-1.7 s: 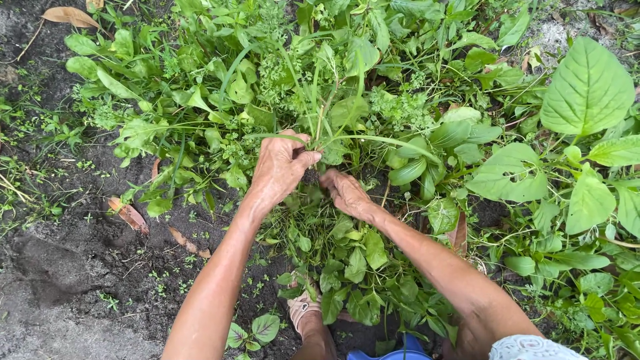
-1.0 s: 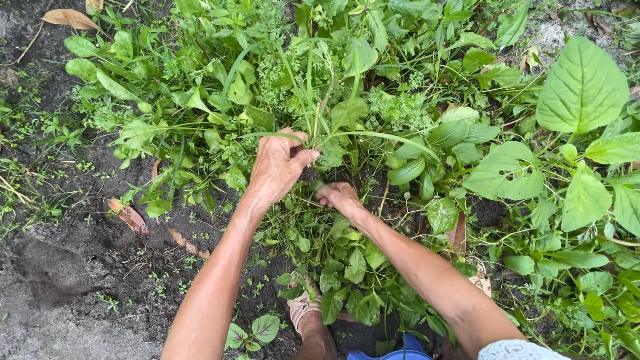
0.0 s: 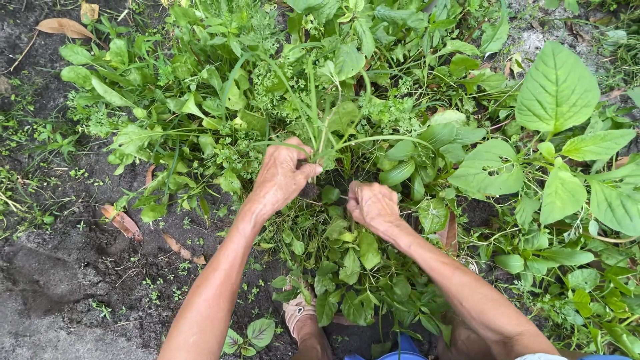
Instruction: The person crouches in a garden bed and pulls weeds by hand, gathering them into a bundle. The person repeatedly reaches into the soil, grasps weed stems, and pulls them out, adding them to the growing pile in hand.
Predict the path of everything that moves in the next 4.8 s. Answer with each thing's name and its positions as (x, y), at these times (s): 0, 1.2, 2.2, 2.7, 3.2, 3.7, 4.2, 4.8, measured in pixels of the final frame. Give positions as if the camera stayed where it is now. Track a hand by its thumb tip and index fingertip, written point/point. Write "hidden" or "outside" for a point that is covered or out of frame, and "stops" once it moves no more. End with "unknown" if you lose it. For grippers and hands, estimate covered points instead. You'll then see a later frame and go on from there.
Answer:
bundle of long-bladed weeds: (323, 132) (293, 114) (301, 122) (305, 123) (307, 127) (323, 135) (298, 120) (307, 118)
left hand: (316, 167)/(313, 162) (296, 140)/(294, 137) (305, 153)/(305, 148) (308, 153)/(307, 148) (310, 156)/(309, 148) (316, 173)/(319, 158) (300, 155)/(304, 146) (308, 150)/(310, 139)
right hand: (356, 190)/(349, 201) (323, 197)/(314, 196) (304, 195)/(308, 200) (320, 202)/(322, 200) (325, 199)/(325, 200) (334, 181)/(333, 183) (325, 167)/(324, 171) (313, 198)/(316, 200)

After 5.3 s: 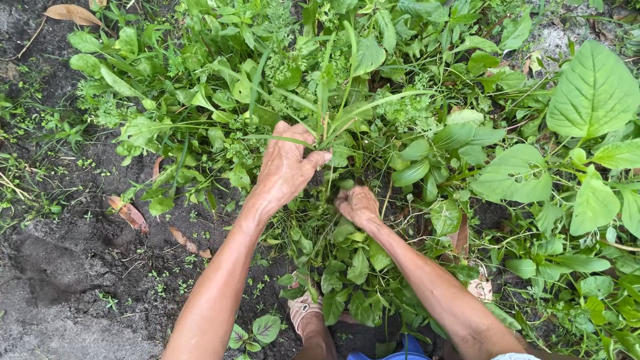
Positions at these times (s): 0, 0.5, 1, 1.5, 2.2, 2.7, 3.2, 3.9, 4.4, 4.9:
bundle of long-bladed weeds: (326, 122) (334, 130) (327, 122) (322, 107) (307, 92) (317, 94) (329, 106) (289, 128) (243, 220) (274, 252)
left hand: (327, 155)/(320, 143) (328, 163)/(328, 146) (323, 155)/(324, 138) (321, 146)/(325, 128) (314, 129)/(283, 141) (316, 132)/(319, 134) (322, 139)/(320, 135) (304, 176)/(308, 159) (270, 254)/(269, 243) (297, 283)/(297, 269)
right hand: (345, 204)/(339, 205) (344, 190)/(341, 192) (339, 158)/(339, 165) (363, 146)/(355, 149) (345, 184)/(344, 173) (333, 186)/(329, 174) (343, 160)/(342, 165) (367, 180)/(371, 162) (376, 211)/(376, 219) (374, 207)/(364, 200)

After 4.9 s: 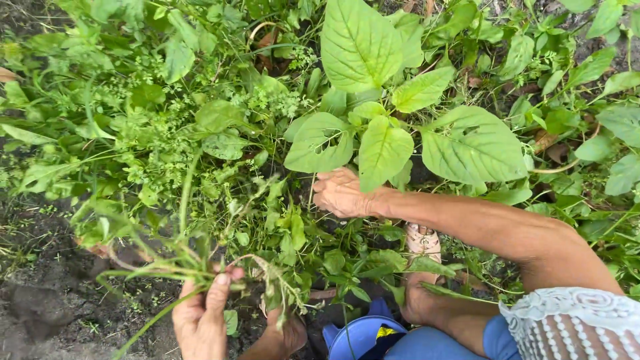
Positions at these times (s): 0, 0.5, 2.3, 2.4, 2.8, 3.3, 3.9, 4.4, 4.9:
bundle of long-bladed weeds: (195, 258) (207, 242) (214, 211) (219, 209) (225, 208) (231, 202) (228, 198) (181, 206) (197, 202)
left hand: (224, 281)/(224, 268) (234, 254)/(250, 260) (240, 224)/(259, 225) (245, 224)/(263, 225) (251, 221)/(270, 223) (259, 221)/(270, 209) (252, 219)/(268, 216) (217, 218)/(210, 205) (230, 216)/(221, 200)
right hand: (324, 187)/(314, 182) (322, 230)/(335, 239) (360, 194)/(362, 204) (359, 168)/(344, 164) (342, 210)/(349, 188) (286, 224)/(301, 223) (265, 216)/(285, 206) (303, 186)/(303, 191) (328, 190)/(317, 182)

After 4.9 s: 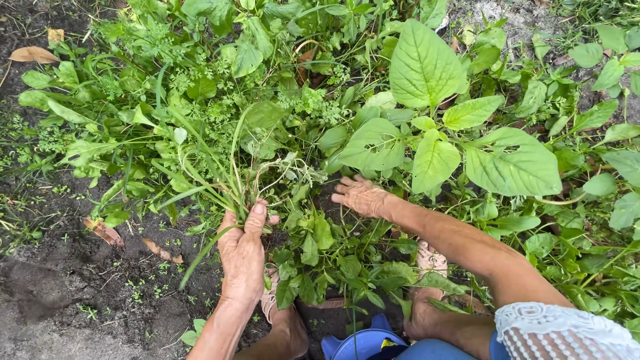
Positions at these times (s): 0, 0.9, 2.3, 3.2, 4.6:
bundle of long-bladed weeds: (233, 190) (252, 191) (207, 192) (223, 189) (293, 189)
left hand: (262, 206)/(253, 191) (275, 209)/(275, 201) (236, 208)/(227, 196) (249, 203)/(248, 191) (280, 224)/(290, 218)
right hand: (342, 198)/(332, 189) (352, 221)/(351, 228) (346, 186)/(325, 172) (345, 201)/(349, 215) (326, 198)/(321, 194)

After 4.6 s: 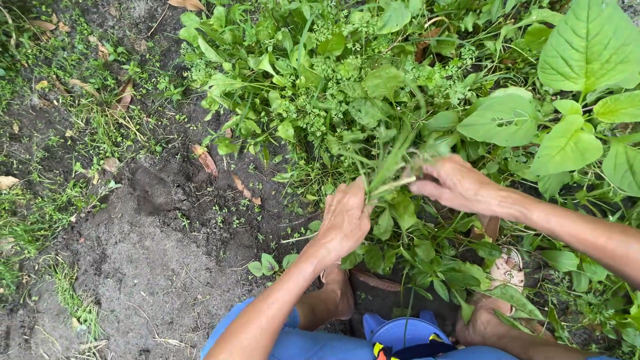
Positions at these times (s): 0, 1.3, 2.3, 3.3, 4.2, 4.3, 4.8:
left hand: (364, 202)/(374, 199) (474, 243)/(466, 219) (442, 310)/(456, 295) (429, 322)/(441, 309) (405, 253)/(412, 249) (410, 257)/(414, 252) (412, 277)/(426, 263)
right hand: (415, 189)/(410, 184) (517, 211)/(474, 203) (437, 200)/(453, 207) (484, 223)/(486, 219) (492, 218)/(470, 219) (493, 217)/(469, 218) (484, 185)/(445, 193)

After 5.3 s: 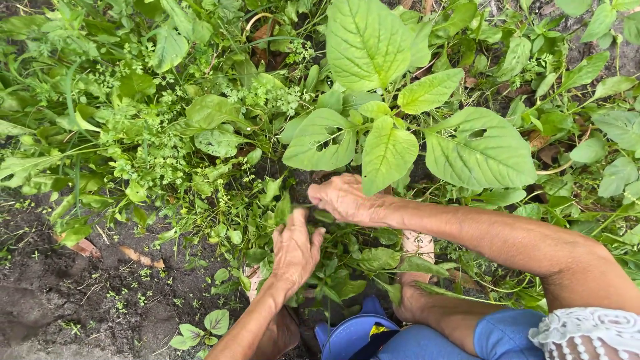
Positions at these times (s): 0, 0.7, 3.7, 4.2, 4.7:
small bunch of thin grass blades: (308, 206) (300, 222) (338, 331) (338, 329) (341, 293)
left hand: (326, 233)/(313, 222) (277, 240)/(287, 239) (321, 333)/(324, 313) (266, 297)/(312, 284) (315, 307)/(329, 290)
right hand: (317, 196)/(332, 200) (341, 206)/(339, 198) (336, 241)/(320, 238) (338, 240)/(330, 236) (344, 233)/(338, 229)

